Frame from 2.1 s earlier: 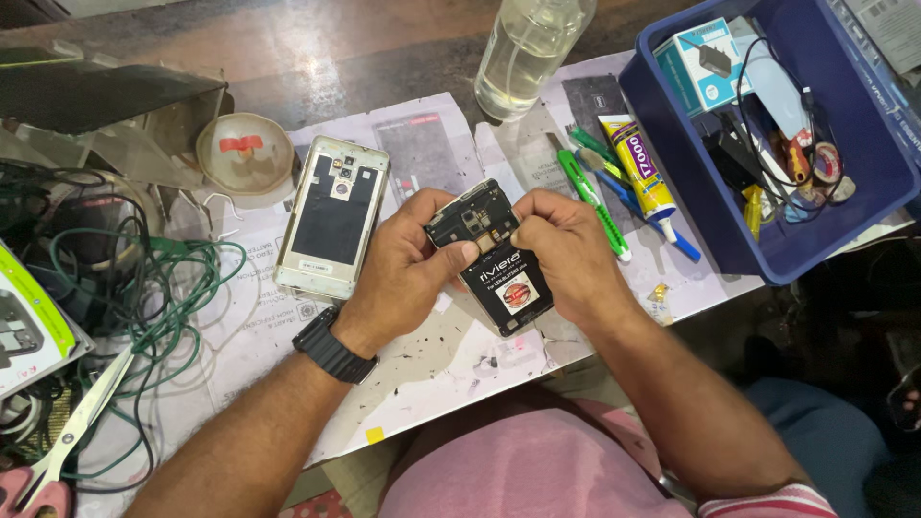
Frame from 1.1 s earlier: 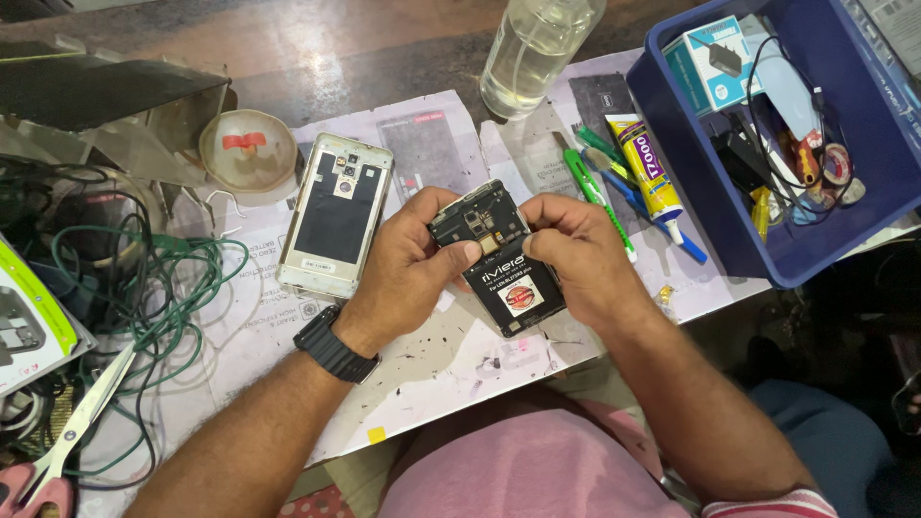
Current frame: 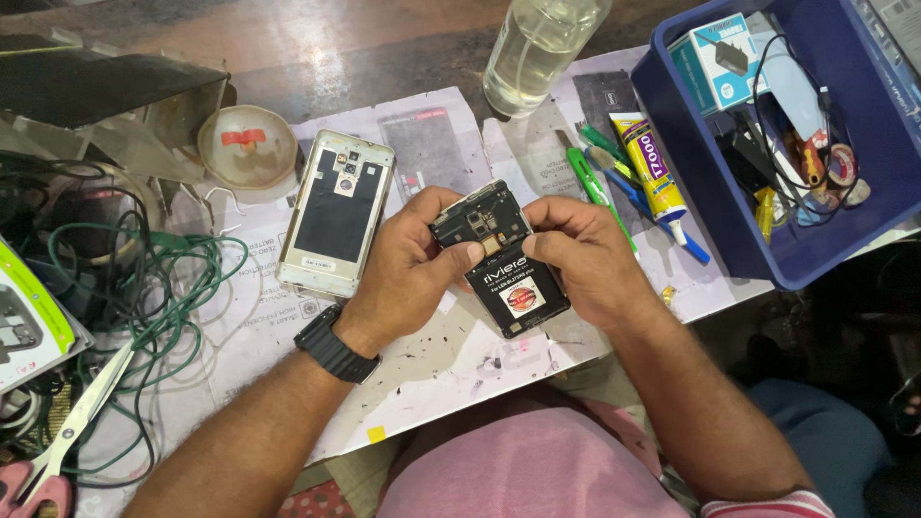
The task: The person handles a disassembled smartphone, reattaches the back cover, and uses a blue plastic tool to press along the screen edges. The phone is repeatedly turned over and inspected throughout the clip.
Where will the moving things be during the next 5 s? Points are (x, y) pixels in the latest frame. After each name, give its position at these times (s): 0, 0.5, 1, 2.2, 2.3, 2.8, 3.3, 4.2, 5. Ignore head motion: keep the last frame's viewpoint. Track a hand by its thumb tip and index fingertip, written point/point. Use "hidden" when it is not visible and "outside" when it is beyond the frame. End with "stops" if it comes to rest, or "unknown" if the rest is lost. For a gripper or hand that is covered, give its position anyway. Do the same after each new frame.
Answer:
left hand: (480, 248)/(476, 218) (490, 267)/(477, 218) (491, 267)/(480, 218) (493, 271)/(468, 213) (495, 266)/(471, 207) (485, 253)/(449, 217) (485, 253)/(451, 230) (457, 251)/(467, 236) (452, 249)/(462, 234)
right hand: (533, 246)/(512, 233) (529, 246)/(512, 236) (529, 244)/(515, 237) (524, 256)/(511, 244) (521, 258)/(507, 248) (513, 267)/(499, 248) (517, 254)/(503, 246) (526, 249)/(508, 242) (527, 253)/(507, 241)

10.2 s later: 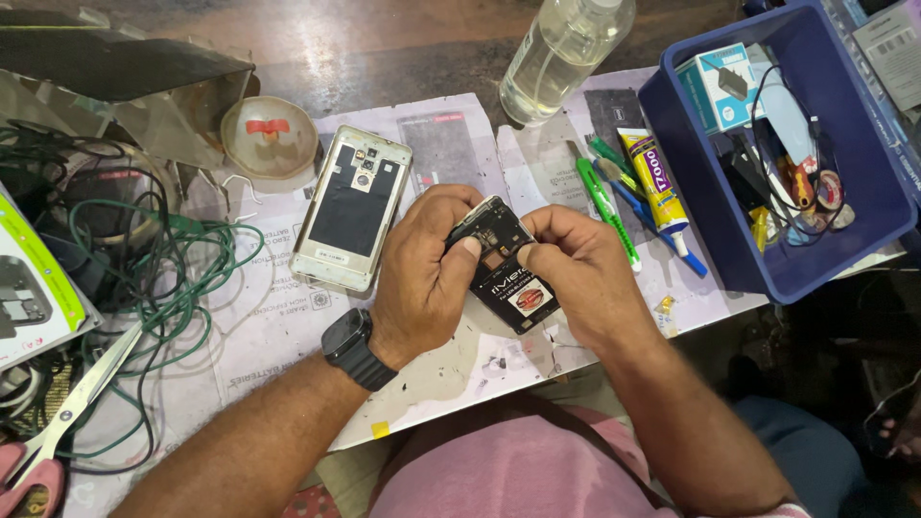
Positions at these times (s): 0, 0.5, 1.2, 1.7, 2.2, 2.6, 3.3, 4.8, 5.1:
smartphone with white front and black battery: (505, 265) (505, 266) (496, 258) (512, 207) (522, 216) (524, 217) (519, 216) (530, 238) (533, 239)
left hand: (468, 239)/(473, 233) (470, 242)/(475, 233) (456, 223)/(466, 206) (477, 222)/(489, 188) (489, 230)/(495, 194) (497, 234)/(502, 199) (481, 238)/(491, 200) (497, 253)/(483, 202) (506, 255)/(481, 209)
right hand: (522, 252)/(511, 244) (526, 248)/(513, 244) (532, 284)/(513, 265) (528, 282)/(523, 207) (546, 288)/(525, 228) (544, 288)/(525, 239) (535, 292)/(530, 240) (560, 277)/(541, 248) (558, 282)/(538, 246)

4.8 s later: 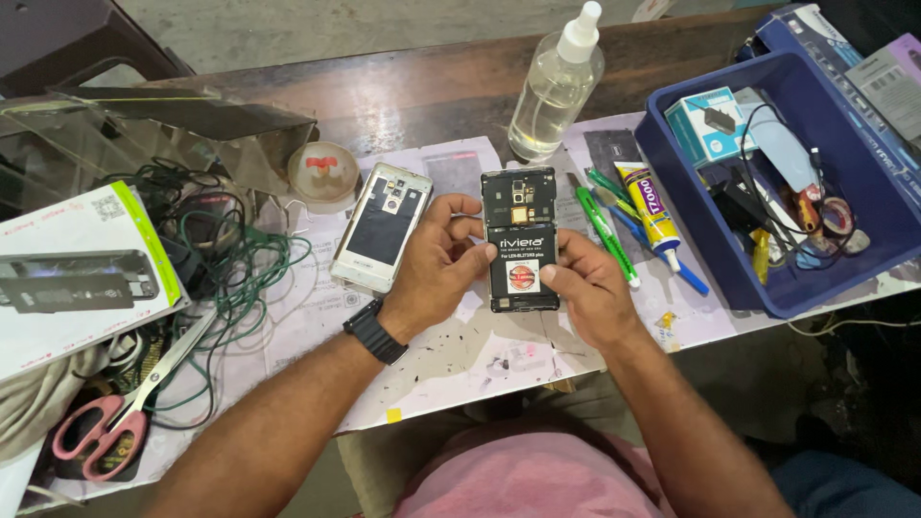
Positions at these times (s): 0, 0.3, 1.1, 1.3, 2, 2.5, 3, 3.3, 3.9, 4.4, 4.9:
smartphone with white front and black battery: (520, 239) (520, 238) (497, 261) (458, 225) (457, 236) (513, 257) (510, 255) (514, 255) (521, 245) (533, 230) (523, 234)
gold phone back cover: (381, 227) (381, 227) (381, 227) (381, 227) (381, 227) (381, 227) (382, 221) (380, 216) (459, 219) (492, 216) (491, 232)
left hand: (492, 250)/(481, 212) (497, 249)/(477, 216) (508, 272)/(489, 227) (428, 206)/(494, 196) (418, 205)/(506, 204) (501, 257)/(496, 232) (406, 232)/(358, 195) (394, 245)/(346, 203) (452, 239)/(439, 234) (504, 208)/(494, 224) (504, 215)/(499, 185)
right hand: (547, 270)/(532, 248) (542, 272)/(528, 246) (521, 335)/(515, 237) (541, 297)/(536, 223) (535, 297)/(528, 235) (528, 300)/(511, 249) (536, 282)/(515, 244) (539, 281)/(519, 240) (533, 273)/(525, 231) (543, 259)/(534, 214) (540, 268)/(520, 224)

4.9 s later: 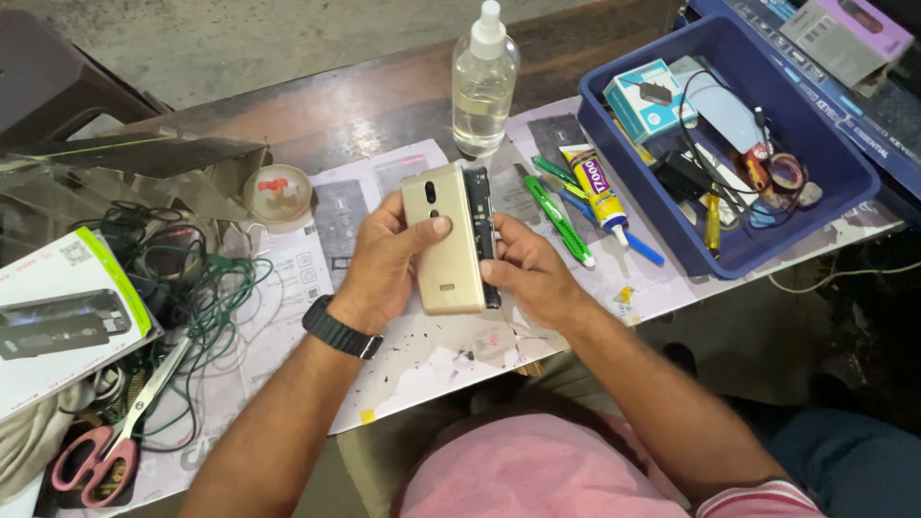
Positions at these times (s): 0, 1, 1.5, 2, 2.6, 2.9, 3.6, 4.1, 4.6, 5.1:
smartphone with white front and black battery: (466, 237) (424, 231) (425, 227) (420, 231) (431, 230) (425, 231) (442, 236) (451, 240) (454, 246) (456, 248)
gold phone back cover: (443, 239) (404, 234) (406, 230) (402, 233) (415, 233) (409, 234) (426, 238) (438, 246) stops
left hand: (441, 222)/(440, 194) (364, 202)/(432, 186) (347, 214)/(430, 187) (360, 209)/(434, 185) (386, 211)/(436, 200) (378, 213)/(428, 200) (423, 227)/(430, 200) (412, 253)/(402, 234) (411, 254)/(402, 234) (418, 255)/(404, 240)
right hand: (484, 268)/(466, 228) (425, 286)/(436, 217) (446, 280)/(451, 209) (442, 286)/(446, 217) (456, 283)/(455, 220) (468, 277)/(461, 227) (488, 266)/(489, 241) (493, 257)/(497, 230) (489, 264)/(496, 239) (488, 260)/(495, 240)

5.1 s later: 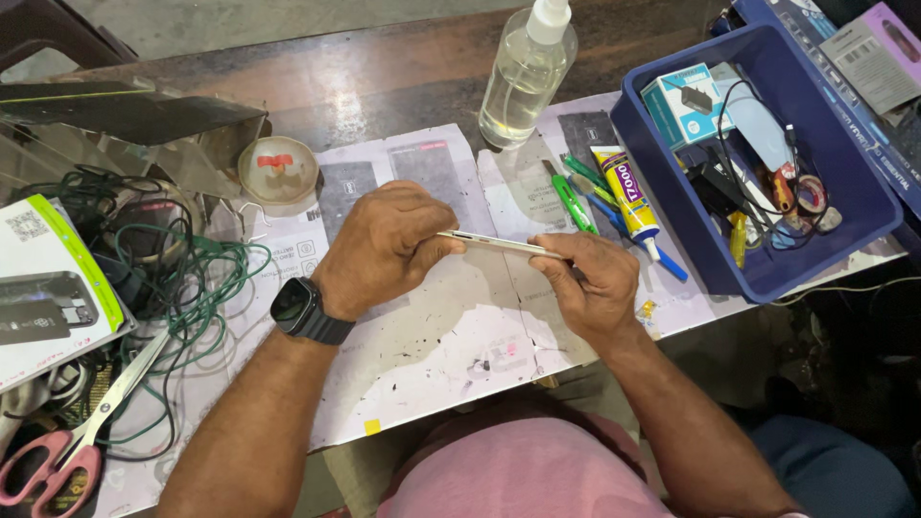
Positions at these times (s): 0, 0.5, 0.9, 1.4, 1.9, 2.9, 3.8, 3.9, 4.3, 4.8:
smartphone with white front and black battery: (502, 245) (494, 240) (493, 239) (491, 238) (499, 243) (506, 239) (511, 218) (502, 225) (487, 226) (504, 203)
left hand: (461, 250)/(448, 232) (448, 223)/(446, 184) (460, 232)/(436, 209) (462, 243)/(455, 225) (484, 255)/(481, 228) (495, 247)/(494, 223) (444, 211)/(464, 202) (445, 212)/(452, 211) (434, 208)/(442, 207) (345, 226)/(344, 217)
right hand: (532, 259)/(542, 239) (532, 255)/(540, 215) (524, 255)/(532, 230) (523, 255)/(528, 230) (513, 258)/(519, 231) (513, 251)/(532, 228) (551, 213)/(532, 173) (546, 215)/(530, 183) (549, 215)/(514, 207) (544, 232)/(534, 188)

